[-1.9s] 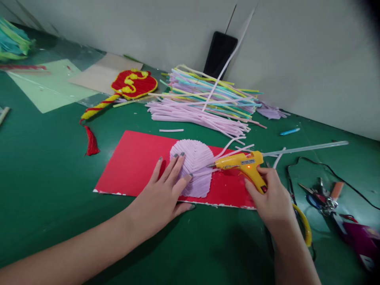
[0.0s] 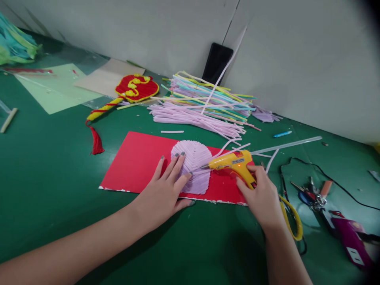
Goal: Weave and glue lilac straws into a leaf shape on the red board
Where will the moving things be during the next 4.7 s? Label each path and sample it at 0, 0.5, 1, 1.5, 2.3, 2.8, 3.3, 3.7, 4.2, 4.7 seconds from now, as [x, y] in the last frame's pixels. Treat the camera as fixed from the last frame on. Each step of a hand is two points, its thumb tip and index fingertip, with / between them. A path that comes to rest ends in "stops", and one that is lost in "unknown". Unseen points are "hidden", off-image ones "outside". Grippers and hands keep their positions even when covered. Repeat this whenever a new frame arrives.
yellow hot glue gun: [238, 162] [240, 162] [266, 161] stops
lilac pipe-cleaner straw: [208, 170] [208, 170] [208, 170] [217, 169] [218, 161] stops
left hand: [193, 199]/[189, 176] [193, 199]/[190, 176] [192, 199]/[190, 176] [190, 203]/[191, 175] [189, 205]/[189, 173] [190, 204]/[198, 174] [191, 204]/[197, 174] unknown
right hand: [238, 177]/[244, 170] [244, 177]/[247, 169] [258, 166]/[274, 166] [220, 169]/[217, 169] [218, 163]/[216, 164] stops

